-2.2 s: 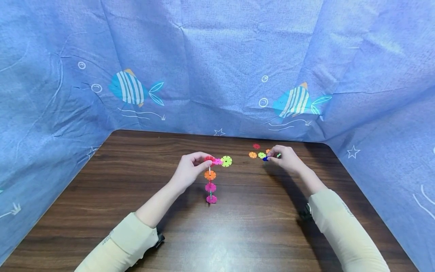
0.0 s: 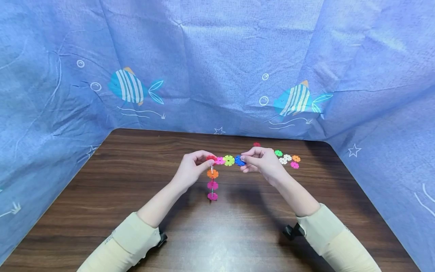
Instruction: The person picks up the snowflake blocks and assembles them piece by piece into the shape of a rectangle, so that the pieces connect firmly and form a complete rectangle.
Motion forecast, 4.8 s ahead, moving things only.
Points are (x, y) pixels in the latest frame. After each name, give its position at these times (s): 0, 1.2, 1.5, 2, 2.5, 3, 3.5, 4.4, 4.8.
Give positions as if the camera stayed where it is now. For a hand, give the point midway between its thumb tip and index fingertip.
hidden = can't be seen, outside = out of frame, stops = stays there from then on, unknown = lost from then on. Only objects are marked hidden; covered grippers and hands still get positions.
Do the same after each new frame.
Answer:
lime and pink snowflake block section: (228, 160) (227, 162) (226, 161) (227, 162) (227, 162) (224, 163) (218, 162) stops
blue snowflake block: (240, 161) (235, 163) (236, 162) (234, 163) (235, 163) (233, 163) stops
red snowflake block: (211, 158) (209, 161) (209, 161) (210, 161) (210, 161) (206, 160) stops
left hand: (214, 161) (222, 162) (222, 161) (223, 160) (224, 162) (219, 162) stops
right hand: (242, 158) (238, 160) (238, 160) (235, 159) (237, 159) (248, 154) (270, 154) (283, 161) (285, 163)

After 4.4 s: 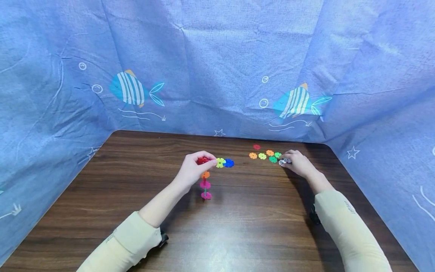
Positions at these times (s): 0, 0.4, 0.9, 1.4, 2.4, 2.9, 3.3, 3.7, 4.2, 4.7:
white snowflake block: (282, 162) (283, 163) (285, 162) (284, 158) (274, 148) (259, 151) (243, 158) (238, 161) stops
right hand: (283, 162) (284, 164) (286, 164) (286, 157) (276, 146) (261, 150) (246, 158) (240, 161) stops

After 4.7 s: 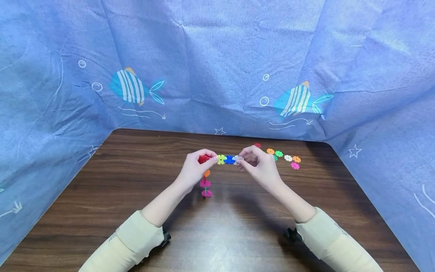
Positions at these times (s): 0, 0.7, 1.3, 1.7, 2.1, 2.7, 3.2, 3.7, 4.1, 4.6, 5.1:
long multicolored snowflake block chain: (206, 183) (205, 180) (206, 180) (211, 178) (221, 175) (211, 182) stops
lime and pink snowflake block section: (222, 159) (219, 159) (220, 158) (220, 154) (222, 156) (214, 162) (205, 165) (200, 165) (193, 164) (193, 165) (196, 166)
blue snowflake block: (230, 159) (228, 159) (229, 156) (229, 151) (231, 152) (221, 161) (211, 162) (205, 159) (195, 156) stops
white snowflake block: (238, 159) (236, 159) (237, 155) (238, 148) (239, 148) (229, 159) (218, 158) (209, 154) (195, 149) stops
pink snowflake block: (295, 165) (295, 165) (295, 165) (295, 165) (295, 165) (296, 166) (293, 164) (294, 165) (296, 169) (297, 169) (285, 160)
red snowflake block: (205, 159) (202, 159) (202, 158) (203, 158) (201, 163) (197, 169) (194, 175) (191, 177) (191, 178) (193, 181) (195, 183)
left hand: (218, 159) (216, 159) (216, 159) (216, 156) (219, 159) (211, 164) (203, 164) (198, 165) (191, 164) (190, 164) (193, 158)
right hand: (239, 160) (261, 154) (289, 153) (299, 157) (300, 161) (300, 164) (296, 165) (296, 167) (298, 170) (297, 172) (283, 163)

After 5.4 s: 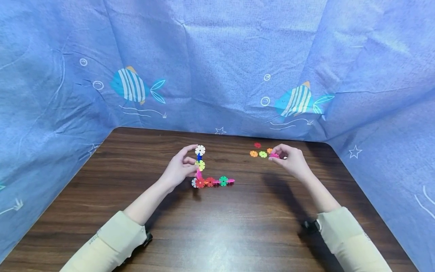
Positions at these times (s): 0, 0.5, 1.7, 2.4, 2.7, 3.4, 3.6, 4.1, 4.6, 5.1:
lime and pink snowflake block section: (200, 165) (207, 167) (218, 174) (217, 174) (206, 168) (186, 161) (186, 162) (189, 163) (194, 163) (197, 165)
blue snowflake block: (199, 158) (206, 158) (218, 165) (217, 166) (205, 159) (185, 154) (185, 155) (189, 157) (192, 156) (195, 158)
white snowflake block: (200, 150) (206, 150) (218, 156) (217, 157) (205, 152) (184, 147) (184, 148) (188, 150) (191, 149) (194, 152)
pink snowflake block: (275, 156) (255, 150) (228, 156) (226, 158) (213, 152) (192, 146) (192, 148) (196, 150) (199, 148) (201, 150)
red snowflake block: (200, 183) (205, 183) (215, 191) (214, 192) (205, 185) (188, 177) (187, 177) (191, 179) (197, 178) (199, 181)
left hand: (198, 156) (204, 157) (216, 162) (215, 163) (204, 157) (183, 153) (183, 154) (187, 156) (191, 156) (194, 158)
right hand: (272, 157) (253, 151) (226, 157) (225, 159) (221, 163) (200, 182) (200, 184) (208, 181) (211, 178) (210, 185)

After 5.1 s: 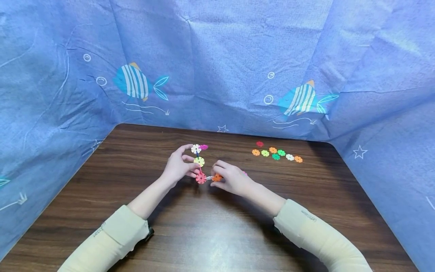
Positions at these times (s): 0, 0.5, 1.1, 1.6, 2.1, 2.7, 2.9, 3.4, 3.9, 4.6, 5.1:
long multicolored snowflake block chain: (217, 178) (223, 190) (224, 195) (226, 194) (227, 194) (229, 193) (230, 193) (232, 193) (233, 192) (235, 179) (234, 176)
lime and pink snowflake block section: (199, 162) (209, 174) (207, 183) stops
blue snowflake block: (198, 156) (209, 166) (208, 177) (209, 176) (208, 175) (208, 175) (208, 175) (208, 175) (208, 175) hidden hidden
white snowflake block: (196, 149) (209, 159) (210, 171) (210, 170) (209, 170) (209, 170) (209, 170) (209, 170) (209, 170) hidden hidden
pink snowflake block: (204, 147) (216, 159) (217, 171) (217, 171) (217, 170) (217, 170) (217, 170) (217, 170) (217, 170) (217, 170) hidden
red snowflake block: (201, 178) (207, 190) (206, 200) (205, 205) (205, 205) (204, 210) (203, 211) (200, 213) (198, 210) (211, 176) (215, 172)
left hand: (196, 156) (207, 166) (205, 172) (203, 179) (202, 202) (203, 214) (202, 216) (200, 217) (200, 217) (215, 178) (217, 174)
right hand: (212, 182) (218, 196) (218, 201) (221, 198) (220, 197) (224, 197) (225, 196) (227, 195) (228, 195) (224, 180) (224, 177)

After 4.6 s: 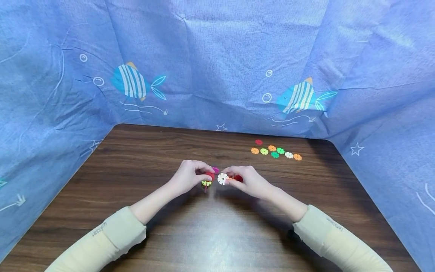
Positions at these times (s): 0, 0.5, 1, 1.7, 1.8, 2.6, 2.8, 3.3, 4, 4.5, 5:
long multicolored snowflake block chain: (233, 178) (232, 175) (233, 174) (232, 173) (232, 173) (235, 174) (234, 173) (234, 172) (233, 176) (237, 186) (237, 194)
red snowflake block: (210, 176) (213, 172) (211, 169) (214, 170) (216, 171) (215, 168) (214, 168) (216, 169) (217, 174) (221, 184) (222, 196)
left hand: (213, 177) (215, 174) (213, 169) (215, 172) (215, 173) (216, 169) (215, 169) (216, 171) (216, 174) (206, 180) (207, 186)
right hand: (223, 179) (222, 177) (222, 177) (222, 177) (222, 177) (225, 177) (223, 176) (223, 175) (223, 179) (228, 189) (229, 196)

